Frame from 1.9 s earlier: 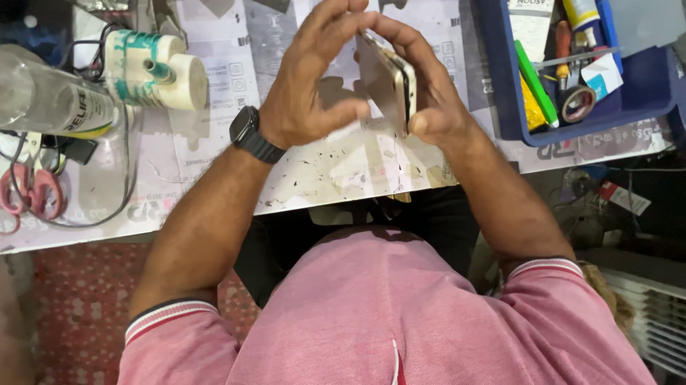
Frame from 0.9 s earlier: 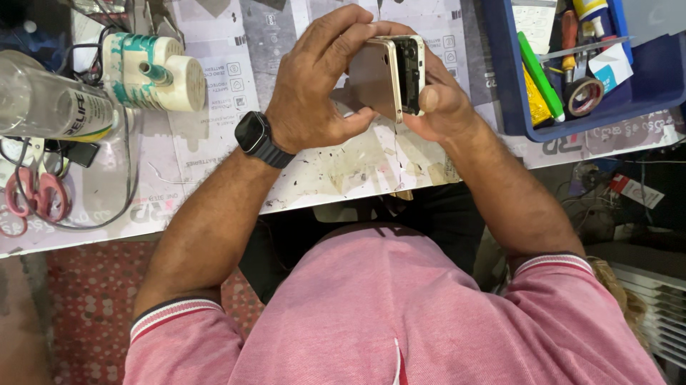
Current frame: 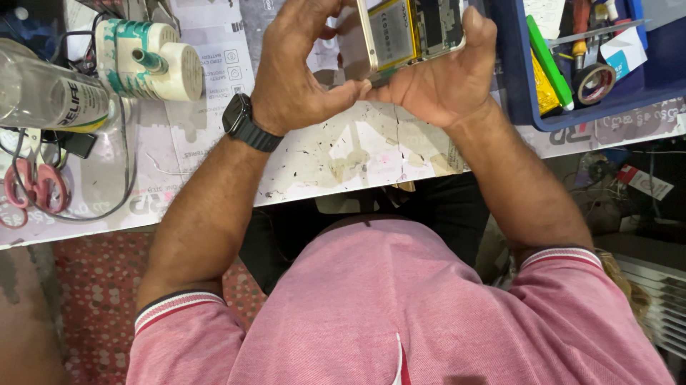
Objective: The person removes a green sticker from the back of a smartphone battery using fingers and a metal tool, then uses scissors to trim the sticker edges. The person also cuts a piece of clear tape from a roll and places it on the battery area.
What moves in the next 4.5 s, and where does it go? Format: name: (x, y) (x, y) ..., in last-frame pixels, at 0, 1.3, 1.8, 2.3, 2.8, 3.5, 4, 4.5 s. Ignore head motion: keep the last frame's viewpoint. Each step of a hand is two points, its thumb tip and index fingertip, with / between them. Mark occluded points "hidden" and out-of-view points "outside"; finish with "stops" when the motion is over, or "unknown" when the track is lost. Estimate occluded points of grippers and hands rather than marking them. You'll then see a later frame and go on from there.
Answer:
smartphone body with yellow-edged battery: (416, 28) (411, 35) (420, 24) (394, 52) (368, 88) (335, 45) (328, 48) (331, 54)
phone back cover, gold with white inside: (357, 32) (287, 23) (326, 38) hidden hidden (410, 20) stops
left hand: (357, 81)/outside outside (309, 27)/(320, 22) (377, 23)/(369, 24) (332, 60)/(336, 62) (328, 59)/(315, 38) (321, 63)/(312, 28) (325, 66)/(316, 31)
right hand: (481, 16)/(383, 11) (477, 29)/(395, 5) (494, 11)/outside (463, 9)/(417, 39) (432, 37)/(392, 68) (367, 75)/(373, 74) (365, 80)/(369, 74) (375, 71)/(370, 70)

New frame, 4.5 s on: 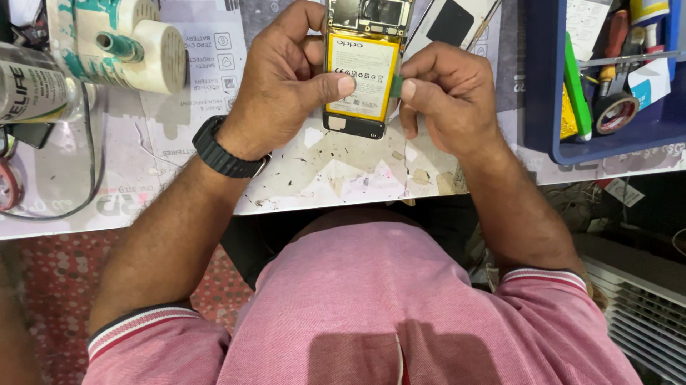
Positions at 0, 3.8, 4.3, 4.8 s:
smartphone body with yellow-edged battery: (363, 64) (372, 92) (374, 47) (370, 50)
left hand: (356, 79)/(349, 32) (353, 83)/(346, 82) (369, 70)/(363, 16) (369, 76)/(365, 25)
right hand: (410, 86)/(403, 82) (491, 163)/(478, 143) (416, 65)/(423, 59) (421, 70)/(428, 56)

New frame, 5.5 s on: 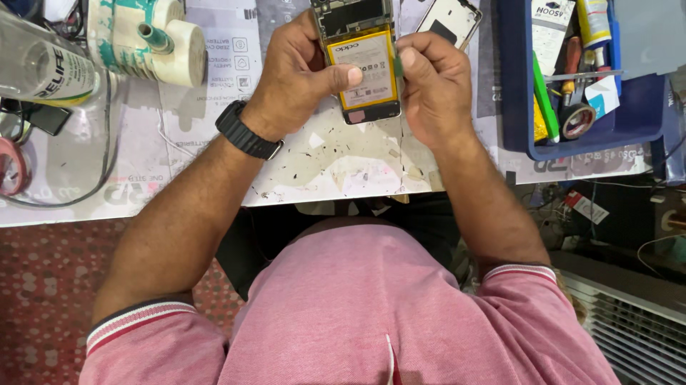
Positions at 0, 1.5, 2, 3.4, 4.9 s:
smartphone body with yellow-edged battery: (359, 53) (359, 77) (361, 80) (350, 74) (351, 61)
left hand: (361, 74)/(359, 31) (369, 85)/(371, 65) (371, 90)/(371, 68) (359, 78)/(357, 69) (358, 69)/(352, 31)
right hand: (414, 51)/(403, 47) (381, 71)/(393, 81) (381, 84)/(393, 87) (394, 93)/(385, 81) (387, 64)/(397, 53)

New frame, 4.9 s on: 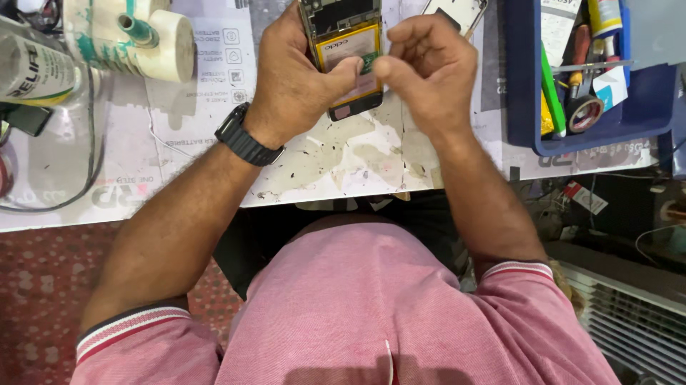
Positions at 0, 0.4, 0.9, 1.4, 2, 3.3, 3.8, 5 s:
smartphone body with yellow-edged battery: (345, 51) (346, 57) (343, 54) (346, 61) (351, 61) (352, 61) (357, 64) (352, 55)
left hand: (353, 60)/(346, 19) (355, 66)/(350, 32) (357, 61)/(349, 28) (352, 68)/(351, 41) (363, 72)/(356, 46) (341, 60)/(354, 30) (345, 62)/(355, 42) (340, 55)/(352, 20)
right hand: (384, 55)/(394, 43) (389, 49)/(390, 55) (383, 65)/(382, 43) (376, 75)/(378, 63) (357, 75)/(373, 64) (383, 73)/(381, 65) (372, 80)/(390, 68) (412, 45)/(384, 60)

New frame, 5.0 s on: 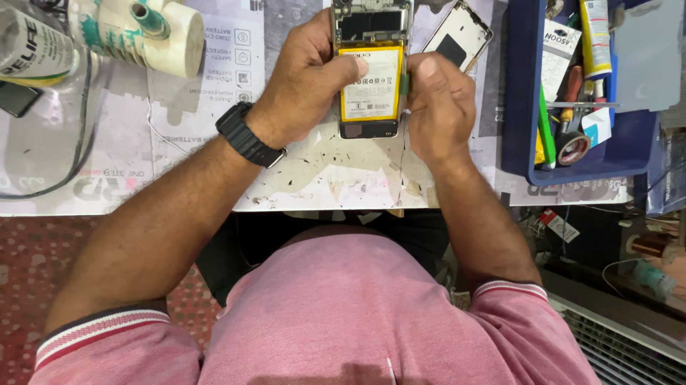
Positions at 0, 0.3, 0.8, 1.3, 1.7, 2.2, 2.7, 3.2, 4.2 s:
smartphone body with yellow-edged battery: (371, 66) (372, 67) (372, 61) (369, 62) (366, 62) (364, 57) (372, 49) (370, 51) (372, 35)
left hand: (359, 66)/(375, 33) (361, 62)/(375, 36) (343, 66)/(361, 46) (341, 64)/(362, 47) (344, 61)/(359, 45) (342, 55)/(358, 47) (354, 52)/(366, 13) (351, 55)/(363, 18) (376, 62)/(376, 40)
right hand: (429, 63)/(399, 74) (420, 65)/(402, 74) (426, 60)/(406, 60) (415, 64)/(403, 57) (400, 107)/(393, 65) (394, 110)/(401, 57) (408, 66)/(402, 61) (383, 70)/(396, 66) (390, 67)/(395, 51)

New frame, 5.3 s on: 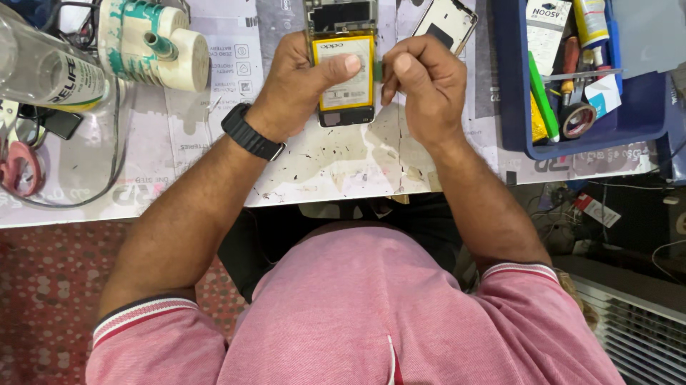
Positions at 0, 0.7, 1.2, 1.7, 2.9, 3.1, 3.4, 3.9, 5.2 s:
smartphone body with yellow-edged battery: (344, 56) (352, 61) (351, 63) (355, 68) (336, 57) stops
left hand: (354, 63)/(365, 52) (359, 69)/(371, 64) (357, 64)/(369, 57) (359, 68)/(371, 60) (336, 44)/(351, 46) (337, 46)/(352, 48) (312, 27)/(352, 40) (276, 21)/(349, 25) (281, 15)/(358, 36)
right hand: (403, 60)/(389, 63) (385, 61)/(389, 68) (391, 55)/(390, 59) (388, 56)/(393, 70) (372, 74)/(373, 78) (370, 73)/(374, 79) (365, 77)/(372, 73) (354, 88)/(367, 76) (375, 80)/(370, 75)

